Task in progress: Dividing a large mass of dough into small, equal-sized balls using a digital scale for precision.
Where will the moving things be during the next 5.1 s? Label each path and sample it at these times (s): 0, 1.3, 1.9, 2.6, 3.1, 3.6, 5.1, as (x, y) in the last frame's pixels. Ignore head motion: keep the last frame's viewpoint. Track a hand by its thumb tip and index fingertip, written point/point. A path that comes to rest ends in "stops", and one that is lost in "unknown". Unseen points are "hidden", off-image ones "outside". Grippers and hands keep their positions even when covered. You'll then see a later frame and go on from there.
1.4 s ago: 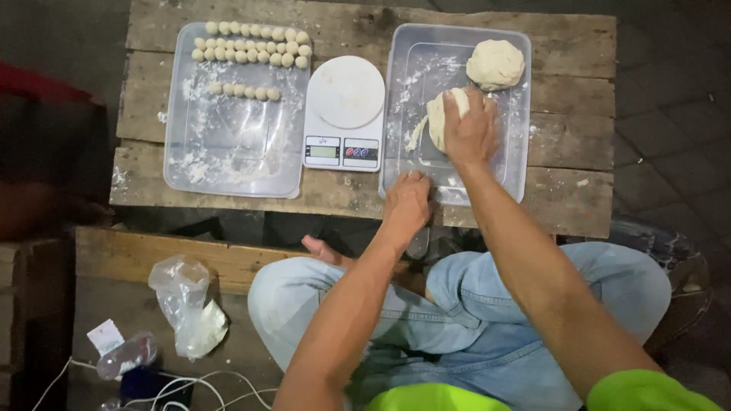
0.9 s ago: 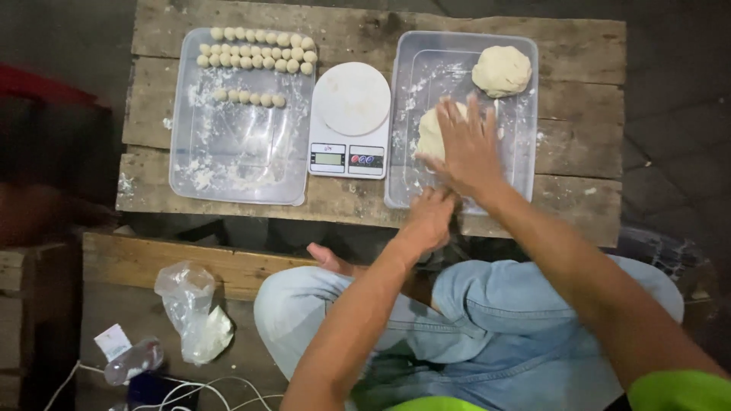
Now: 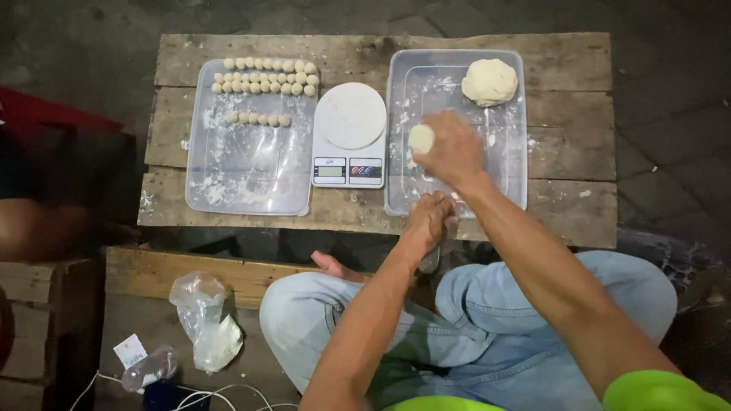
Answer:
large lump of dough: (435, 140) (456, 166) (451, 154) (456, 145) stops
small dough ball: hidden hidden hidden (445, 137) (366, 125) (376, 119) (374, 123)
left hand: (456, 220)/(452, 213) (436, 212)/(442, 201) (469, 180)/(467, 145) (461, 153)/(447, 125) (366, 129)/(357, 118) (366, 117)/(366, 103) (374, 127)/(368, 122)
right hand: (409, 158)/(426, 122) (491, 157)/(494, 145) (466, 165)/(473, 153) (484, 130)/(473, 119) (476, 136)/(479, 127) (489, 156)/(491, 147) (465, 143)/(464, 138)

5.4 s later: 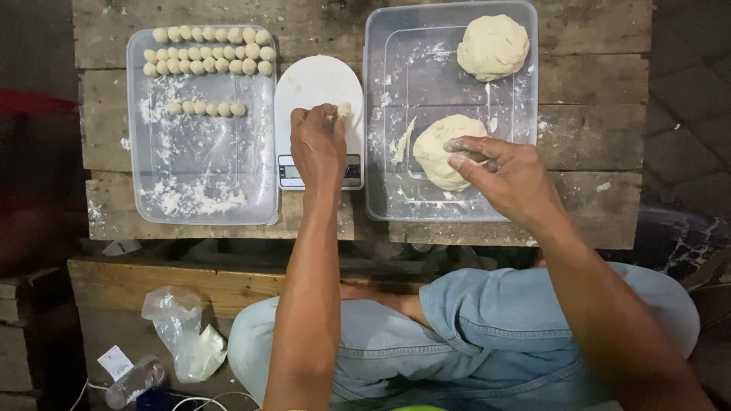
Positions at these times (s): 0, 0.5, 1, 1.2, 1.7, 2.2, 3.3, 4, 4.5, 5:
small dough ball: (343, 111) (447, 152) (454, 149) (462, 145) (463, 153) (464, 147) hidden hidden hidden hidden
left hand: (340, 122)/(331, 110) (439, 164)/(439, 150) (443, 148)/(442, 152) (460, 158)/(453, 148) (448, 151)/(448, 149) (469, 159)/(460, 147) (452, 144)/(481, 154) (441, 203)/(462, 183) (444, 142)/(491, 113) (462, 172)/(484, 175)
right hand: (455, 165)/(457, 148) (456, 160)/(462, 138) (460, 157)/(467, 137) (462, 150)/(478, 136) (473, 154)/(474, 153) (469, 153)/(473, 138) (462, 163)/(476, 105) (469, 218)/(489, 151) (428, 259)/(436, 202) (449, 196)/(463, 152)

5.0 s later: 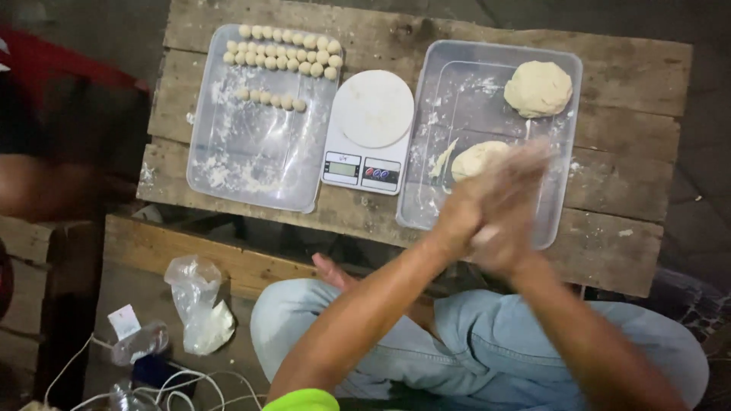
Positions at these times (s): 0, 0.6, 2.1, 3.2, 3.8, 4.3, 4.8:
small dough ball: hidden (343, 128) (236, 100) (246, 96) stops
left hand: (500, 186)/(518, 195) (362, 138)/(361, 111) (238, 107)/(237, 95) (254, 132)/(231, 102) (459, 219)/(460, 211) (459, 227)/(463, 220) (461, 226)/(466, 219)
right hand: (485, 206)/(506, 163) (529, 167)/(551, 116) (507, 160)/(516, 125) (531, 163)/(532, 145) (539, 186)/(538, 175) (497, 191)/(507, 171) (510, 184)/(527, 169)

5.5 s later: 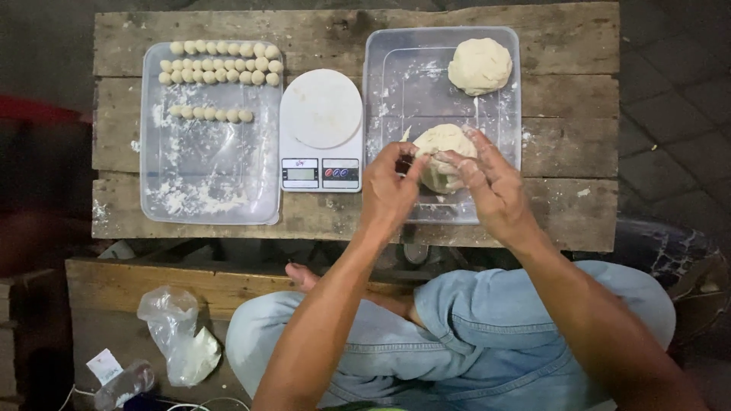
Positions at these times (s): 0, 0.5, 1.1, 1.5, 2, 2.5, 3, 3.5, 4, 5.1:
small dough ball: (421, 153) (327, 126) (334, 125) (440, 160) (438, 168) (433, 167) (437, 169) (434, 172) (440, 170) (447, 163)
left hand: (421, 157)/(413, 153) (321, 130)/(313, 121) (331, 132)/(326, 122) (433, 170)/(428, 159) (428, 165)/(433, 167) (420, 170)/(421, 160) (422, 166)/(437, 174) (428, 171)/(431, 169) (435, 166)/(438, 161) (438, 160)/(435, 157)
right hand: (468, 165)/(467, 129) (459, 166)/(467, 138) (443, 174)/(446, 160) (446, 169)/(453, 151) (444, 175)/(451, 151) (446, 176)/(441, 167) (458, 184)/(456, 168) (448, 179)/(450, 161) (446, 178)/(453, 159) (455, 172)/(461, 155)

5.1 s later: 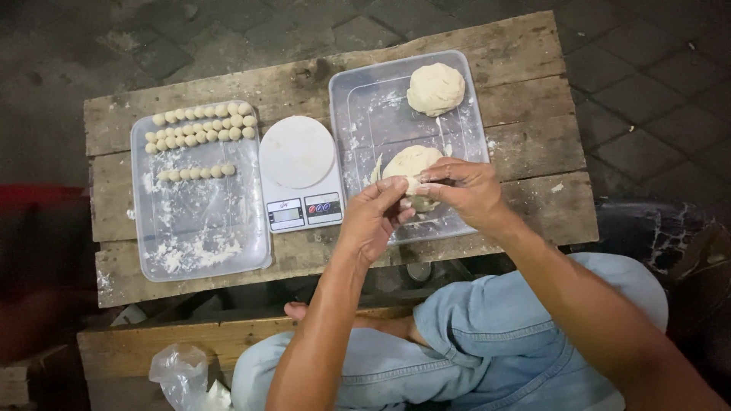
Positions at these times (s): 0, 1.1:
left hand: (403, 183)/(403, 181) (429, 232)/(441, 210)
right hand: (421, 192)/(423, 176) (415, 251)/(412, 173)

